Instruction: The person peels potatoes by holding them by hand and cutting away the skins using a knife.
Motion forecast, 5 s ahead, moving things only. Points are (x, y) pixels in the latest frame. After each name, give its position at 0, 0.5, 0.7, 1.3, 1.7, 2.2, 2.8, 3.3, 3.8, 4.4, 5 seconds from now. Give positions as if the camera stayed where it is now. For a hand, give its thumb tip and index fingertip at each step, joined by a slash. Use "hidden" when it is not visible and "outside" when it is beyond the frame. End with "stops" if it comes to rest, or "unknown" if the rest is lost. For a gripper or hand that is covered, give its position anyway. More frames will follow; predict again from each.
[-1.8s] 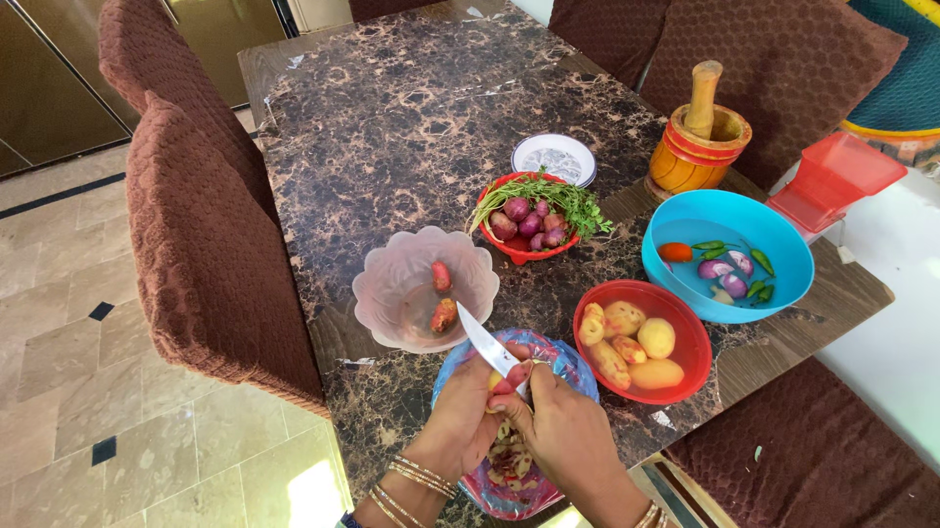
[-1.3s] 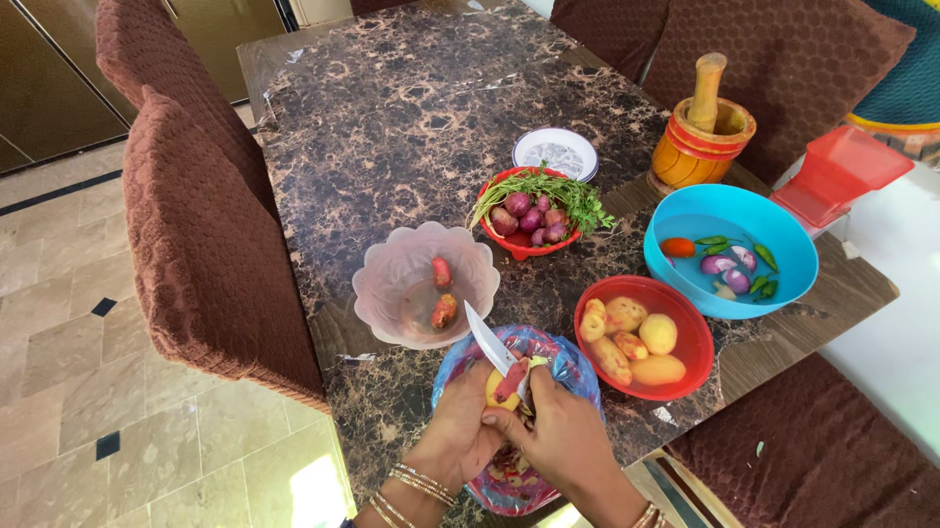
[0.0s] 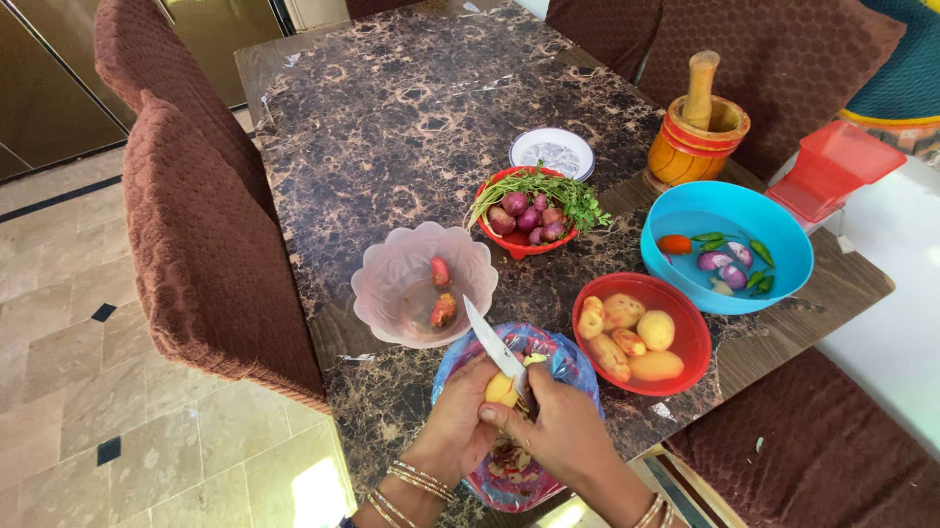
black-handled kitchen knife: (505, 361) (509, 357) (508, 350) (500, 358) (501, 364) (490, 373) (521, 371) (529, 349) (524, 350) (552, 414) (623, 364)
peeled yellow potato: (502, 389) (496, 384) (500, 391) (499, 388) (504, 392) (509, 379) (489, 389) (503, 387) (508, 388) (490, 370) (542, 361)
left hand: (500, 356)/(521, 358) (487, 350)/(514, 357) (495, 356)/(523, 362) (488, 357)/(512, 361) (490, 360)/(512, 360) (487, 350)/(508, 354) (474, 360)/(490, 363) (500, 349)/(512, 357) (510, 348)/(525, 354) (484, 341)/(496, 344) (523, 328)/(546, 341)
right hand: (482, 413)/(530, 397) (480, 413)/(526, 384) (477, 420)/(523, 375) (482, 414)/(530, 381) (493, 411)/(535, 384) (503, 405)/(525, 368) (499, 394)/(516, 411) (517, 389)/(550, 386) (519, 384)/(548, 383) (544, 363)/(539, 402) (602, 373)/(603, 396)

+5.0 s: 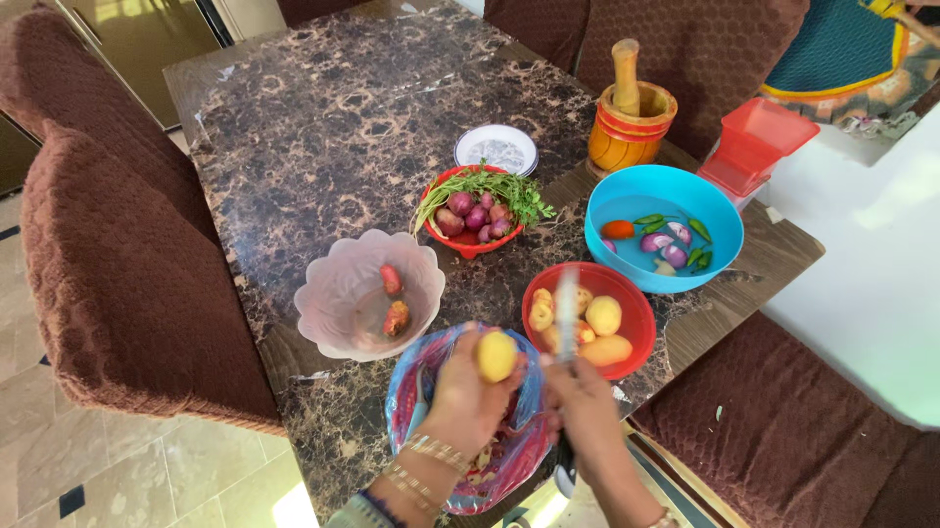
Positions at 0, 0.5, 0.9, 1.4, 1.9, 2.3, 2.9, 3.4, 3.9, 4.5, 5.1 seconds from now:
black-handled kitchen knife: (566, 349) (580, 358) (479, 337) (427, 305) (423, 301) (445, 301) (429, 361) (423, 380) (433, 391) (507, 389) (491, 349)
peeled yellow potato: (496, 355) (569, 321) stops
small red-skinned potato: (391, 279) (391, 279) (391, 279) (391, 279) (399, 286) (407, 293) (420, 377) (441, 375) (458, 368) (481, 359) (495, 354)
left hand: (470, 325)/(494, 335) (522, 312)/(535, 305) (447, 321)/(457, 309) (384, 295)/(392, 278) (413, 297)/(407, 284) (395, 281)/(417, 269) (427, 334)/(438, 350) (436, 342)/(454, 354) (449, 333)/(465, 342) (459, 320)/(484, 322) (476, 320)/(502, 319)
right hand: (545, 360)/(550, 382) (561, 366)/(559, 367) (462, 353)/(464, 360) (412, 319)/(413, 321) (416, 316)/(413, 316) (440, 317)/(433, 315) (403, 404)/(452, 401) (405, 418)/(457, 412) (429, 408)/(475, 405) (459, 405)/(509, 382) (486, 395)/(534, 363)

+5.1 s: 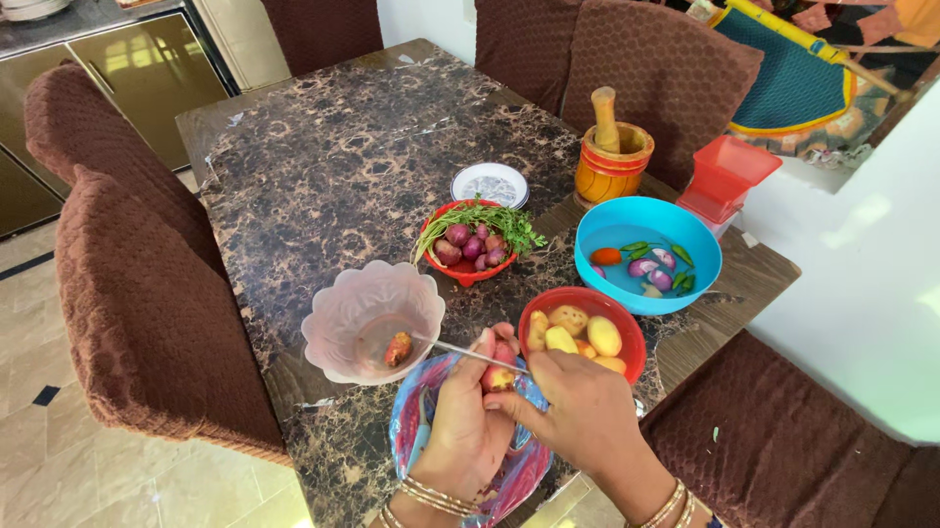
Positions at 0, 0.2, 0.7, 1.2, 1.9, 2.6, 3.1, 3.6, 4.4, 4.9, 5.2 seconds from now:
black-handled kitchen knife: (496, 362) (492, 380) (478, 335) (444, 348) (414, 399) (429, 373) (419, 416) (479, 400) (440, 426) (425, 414) (421, 414)
small red-skinned potato: (499, 368) (500, 362) (473, 360) (442, 371) (430, 377) (438, 385) (438, 388) (408, 386) (436, 401) (439, 392) (440, 389)
left hand: (481, 336)/(506, 335) (477, 335)/(498, 332) (453, 329)/(482, 325) (429, 343)/(445, 339) (427, 343)/(439, 346) (433, 360)/(450, 362) (426, 351)/(448, 365) (401, 357)/(414, 348) (436, 366)/(452, 370) (426, 359)/(442, 355) (434, 358)/(448, 351)
right hand: (493, 406)/(537, 375) (495, 399)/(537, 386) (462, 397)/(514, 364) (426, 407)/(482, 378) (415, 412)/(449, 393) (414, 421)/(455, 381) (427, 422)/(457, 405) (477, 439)/(499, 406) (420, 439)/(455, 407) (424, 432)/(461, 415) (425, 429)/(459, 406)

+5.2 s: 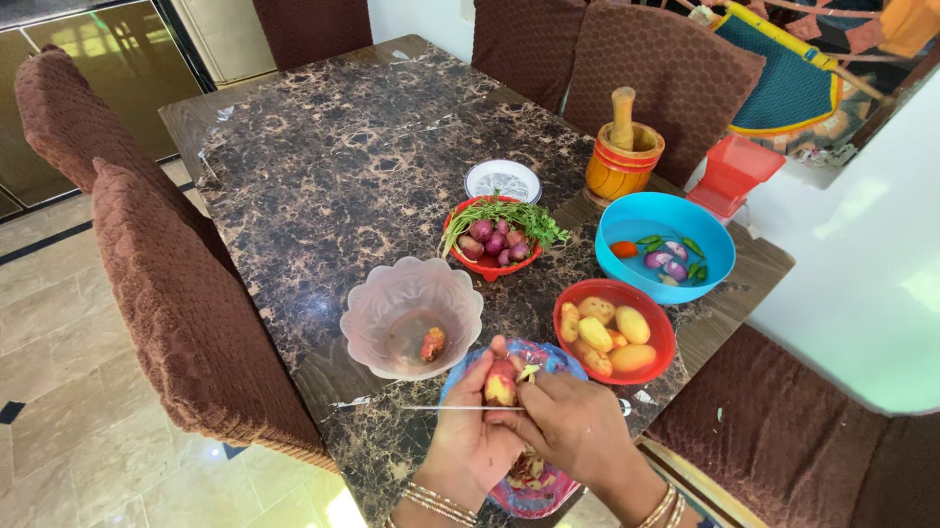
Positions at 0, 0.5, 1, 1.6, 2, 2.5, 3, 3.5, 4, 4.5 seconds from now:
black-handled kitchen knife: (488, 408) (491, 403) (497, 406) (496, 375) (502, 364) (497, 372) (506, 370) (508, 365) (529, 393) (521, 378)
small red-skinned potato: (501, 383) (506, 378) (505, 377) (499, 377) (499, 379) (499, 382) (502, 390) (503, 381) (515, 370) (523, 385)
left hand: (491, 353)/(505, 346) (493, 344)/(508, 345) (485, 350)/(504, 347) (472, 354)/(497, 351) (482, 350)/(509, 344) (482, 353)/(504, 349) (478, 358)/(508, 361) (486, 363)/(501, 354) (494, 349)/(521, 345) (510, 352)/(525, 354)
right hand: (494, 423)/(525, 399) (496, 420)/(525, 397) (498, 418)/(528, 394) (499, 414)/(539, 387) (495, 415)/(537, 378) (497, 414)/(531, 384) (493, 420)/(540, 393) (498, 406)/(534, 383) (512, 405)/(542, 388) (522, 413)/(554, 385)

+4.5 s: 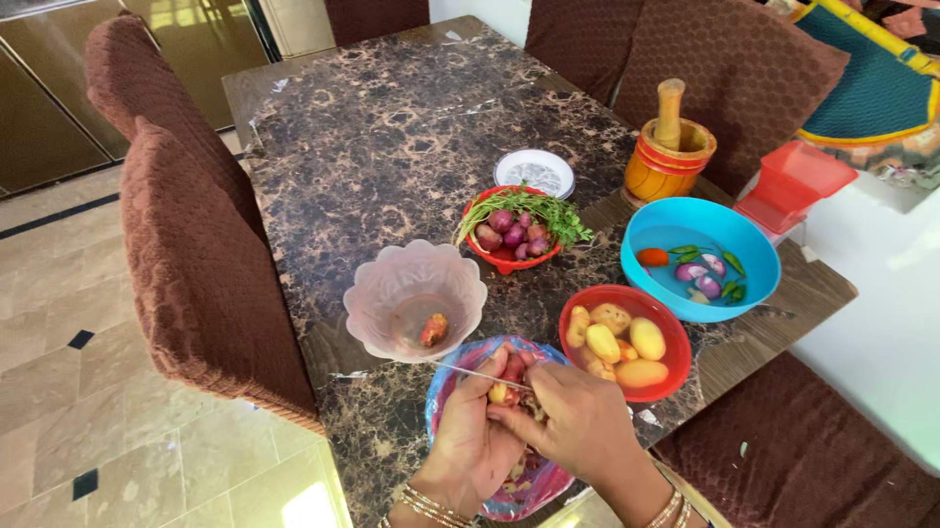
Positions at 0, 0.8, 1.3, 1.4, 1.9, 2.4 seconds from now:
black-handled kitchen knife: (499, 380) (469, 366) (441, 405) (460, 413) (476, 375) (487, 363)
small red-skinned potato: (504, 387) (474, 389) (469, 396) (472, 399) (483, 394) (485, 386)
left hand: (495, 352)/(510, 355) (459, 371)/(474, 377) (468, 379)/(484, 384) (469, 370)/(478, 379) (471, 364)/(480, 367) (470, 359)/(481, 355)
right hand: (495, 416)/(533, 392) (451, 409)/(500, 397) (447, 418)/(478, 413) (453, 418)/(495, 413) (468, 411)/(513, 401) (471, 403)/(521, 390)

